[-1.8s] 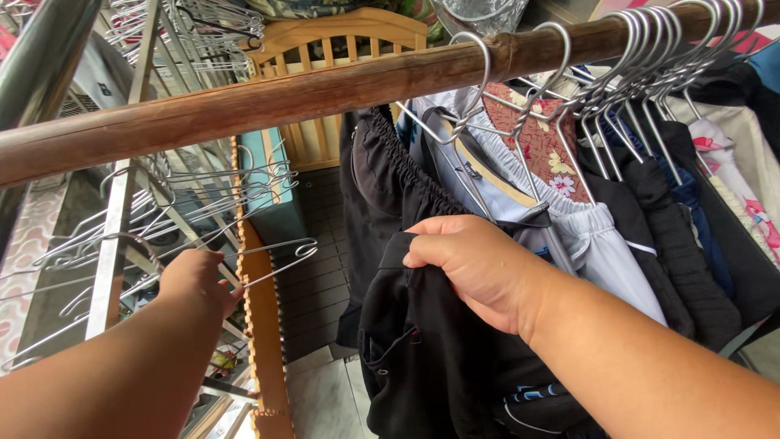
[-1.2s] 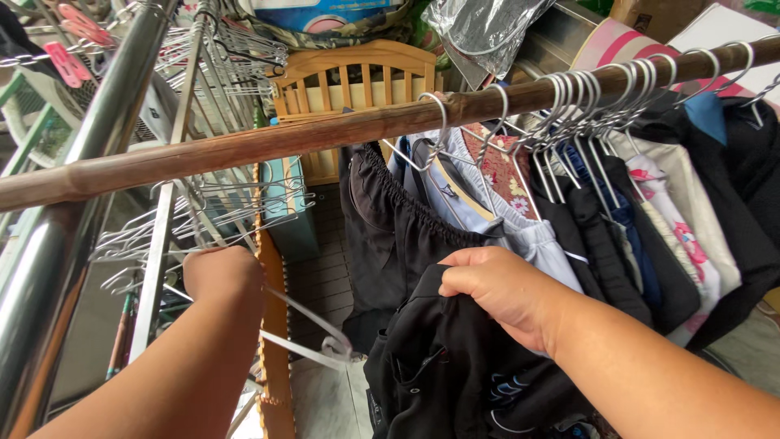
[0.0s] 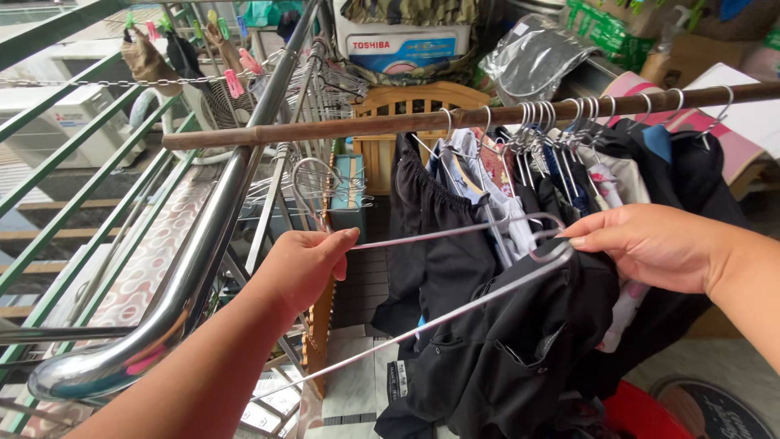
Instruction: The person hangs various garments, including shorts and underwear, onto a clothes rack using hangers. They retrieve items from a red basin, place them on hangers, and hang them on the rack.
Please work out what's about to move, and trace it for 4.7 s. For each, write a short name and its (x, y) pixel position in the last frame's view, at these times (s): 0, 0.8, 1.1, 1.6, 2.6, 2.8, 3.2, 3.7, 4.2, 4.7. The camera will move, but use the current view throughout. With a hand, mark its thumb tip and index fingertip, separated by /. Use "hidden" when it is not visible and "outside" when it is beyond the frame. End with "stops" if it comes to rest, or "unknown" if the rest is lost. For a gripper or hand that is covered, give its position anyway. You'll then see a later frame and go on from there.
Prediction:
black trousers: (506, 348) (525, 364) (543, 363) (529, 372) (585, 420) (575, 411) (534, 398) (513, 389) (508, 381) (516, 378)
white wire hanger: (372, 274) (393, 275) (410, 277) (472, 245) (524, 215) (529, 218) (548, 210) (578, 216) (562, 285) (579, 276)
left hand: (355, 231)/(340, 276) (380, 226)/(359, 267) (400, 227)/(382, 264) (490, 191)/(459, 220) (538, 415)/(549, 392) (529, 378)/(538, 373) (476, 363)/(484, 352) (387, 328)/(386, 311) (374, 287)/(383, 260) (368, 254)/(378, 222)
right hand: (576, 239)/(554, 251) (597, 262)/(573, 270) (610, 267)/(580, 282) (586, 257)/(589, 265) (676, 260)/(651, 294) (682, 263)/(658, 297) (684, 272)/(659, 300) (729, 276)/(695, 310) (736, 324)/(716, 357) (749, 315)/(726, 349)

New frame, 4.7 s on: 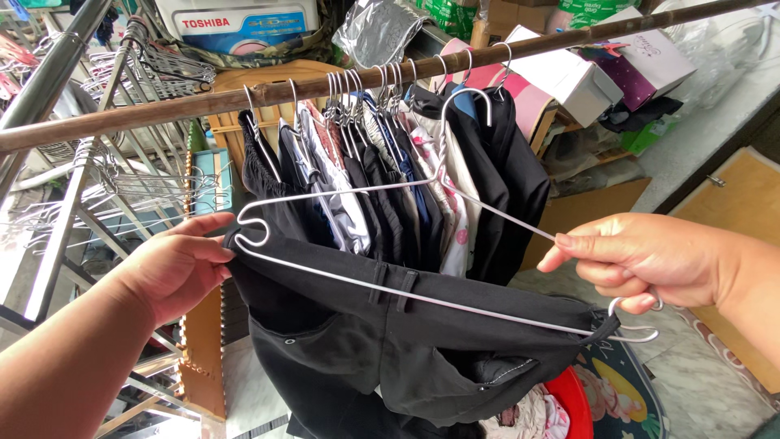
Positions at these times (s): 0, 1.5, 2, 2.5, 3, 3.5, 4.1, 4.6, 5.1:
black trousers: (390, 341) (317, 349) (172, 393) (144, 405) (132, 426) (129, 438) (243, 311) (266, 229) (254, 183)
white wire hanger: (433, 232) (270, 242) (44, 296) (6, 305) (9, 329) outside (188, 214) (268, 216) (234, 167)
left hand: (225, 253)/(238, 217) (167, 268)/(162, 273) outside outside outside outside (165, 223)/(162, 228) (284, 233)/(288, 236) (281, 214)/(252, 168)
right hand: (561, 235)/(554, 269) (425, 197)/(422, 208) (407, 190)/(400, 203) (391, 214)/(390, 230) (308, 253)/(316, 267) (279, 260)/(284, 265) (272, 250)/(278, 247) (283, 211)/(288, 212) (326, 275)/(331, 276)

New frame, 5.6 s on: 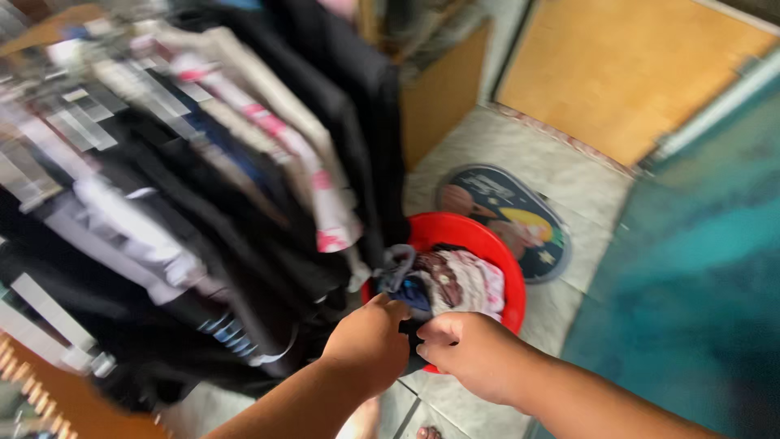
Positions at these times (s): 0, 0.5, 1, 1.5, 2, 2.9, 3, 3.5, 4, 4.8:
pale pink printed shirt: (463, 280) (463, 280) (481, 285) (488, 299) (506, 276) (506, 209) (507, 212) (545, 218) (435, 257) (348, 326)
left hand: (397, 340)/(401, 319) (465, 306)/(470, 302) (478, 325)/(469, 323) (496, 277)/(500, 277) (467, 212)/(462, 206) (561, 89)/(530, 123) (543, 95)/(490, 93) (500, 134)/(493, 132) (387, 142)/(408, 179) (105, 368)/(157, 351)
right hand: (421, 350)/(418, 346) (501, 327)/(502, 320) (492, 319)/(491, 316) (498, 316)/(504, 314) (614, 268)/(603, 271) (620, 177)/(601, 178) (628, 140)/(609, 155) (593, 82)/(564, 121) (496, 216)/(492, 226) (452, 126)/(416, 147)

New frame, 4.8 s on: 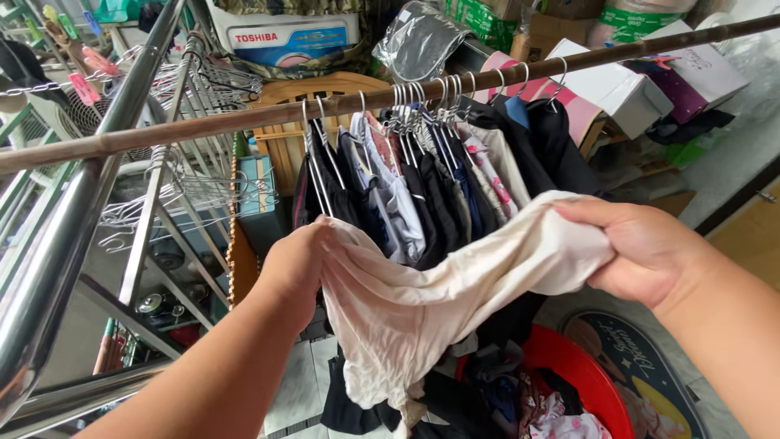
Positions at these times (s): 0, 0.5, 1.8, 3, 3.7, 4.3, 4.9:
pale pink printed shirt: (427, 299) (361, 310) (263, 377) (316, 307) (322, 354) (262, 338) (285, 373)
left hand: (328, 219)/(340, 232) (337, 238)/(372, 233) (205, 260)/(213, 256) (289, 411)/(308, 386) (238, 251)/(269, 258) (212, 228)/(240, 247) (293, 315)/(280, 358)
right hand: (560, 200)/(534, 205) (430, 229)/(434, 194) (330, 297)/(306, 318) (359, 233)/(317, 238) (417, 271)/(462, 233) (372, 255)/(375, 252) (303, 262)/(283, 281)

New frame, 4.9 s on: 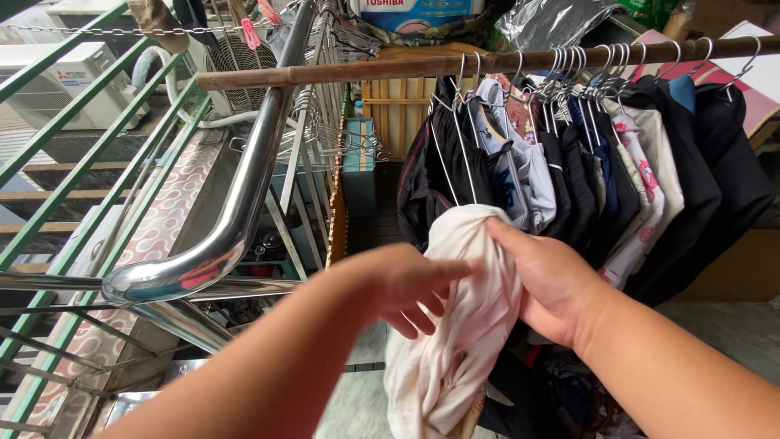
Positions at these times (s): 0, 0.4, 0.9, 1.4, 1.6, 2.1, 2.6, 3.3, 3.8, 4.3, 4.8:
pale pink printed shirt: (457, 317) (464, 308) (446, 282) (469, 297) (479, 292) (519, 265) (501, 288) (513, 302) (507, 320) (520, 316) (497, 305)
left hand: (465, 269)/(441, 303) (356, 205)/(377, 210) (445, 178)/(464, 191) (377, 229)/(382, 228) (398, 228)/(396, 225) (440, 218)/(449, 217) (440, 213)/(435, 211) (430, 224)/(426, 249) (490, 274)/(504, 299) (492, 277)/(512, 306) (433, 210)/(433, 212)
right hand: (489, 223)/(458, 237) (560, 226)/(541, 236) (491, 223)/(469, 236) (544, 197)/(511, 207) (552, 181)/(506, 197) (592, 180)/(546, 187) (563, 191)/(520, 215) (545, 278)/(520, 281) (544, 228)/(506, 227) (539, 245)/(511, 240) (562, 245)/(544, 258)

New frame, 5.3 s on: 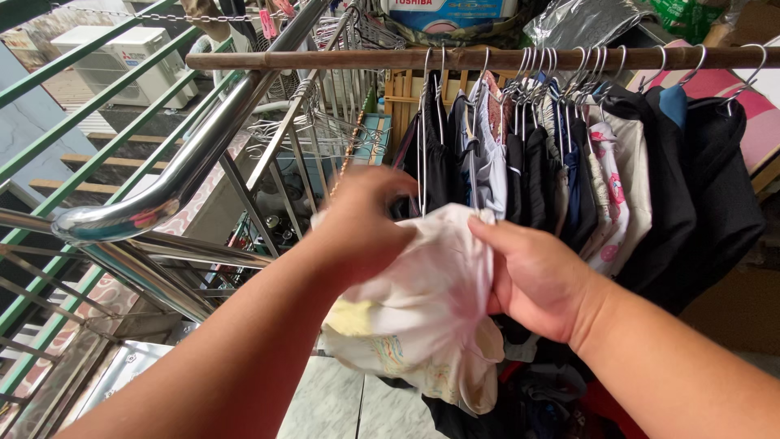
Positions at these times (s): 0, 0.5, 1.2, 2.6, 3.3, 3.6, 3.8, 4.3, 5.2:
pale pink printed shirt: (420, 305) (406, 279) (448, 307) (460, 300) (439, 317) (416, 321) (426, 353) (408, 317) (364, 226)
left hand: (414, 229)/(413, 185) (372, 122)/(384, 132) (377, 229)/(388, 239) (425, 283)/(451, 279) (452, 357)/(465, 359) (300, 232)/(306, 232) (267, 238)/(273, 227) (333, 293)/(331, 286) (304, 181)/(302, 172)
right hand: (475, 220)/(443, 238) (477, 367)/(473, 324) (464, 234)/(453, 241) (474, 217)/(436, 223) (471, 219)/(441, 222) (448, 236)/(428, 269) (409, 297)/(421, 314) (418, 221)/(459, 228) (415, 186)/(424, 188)

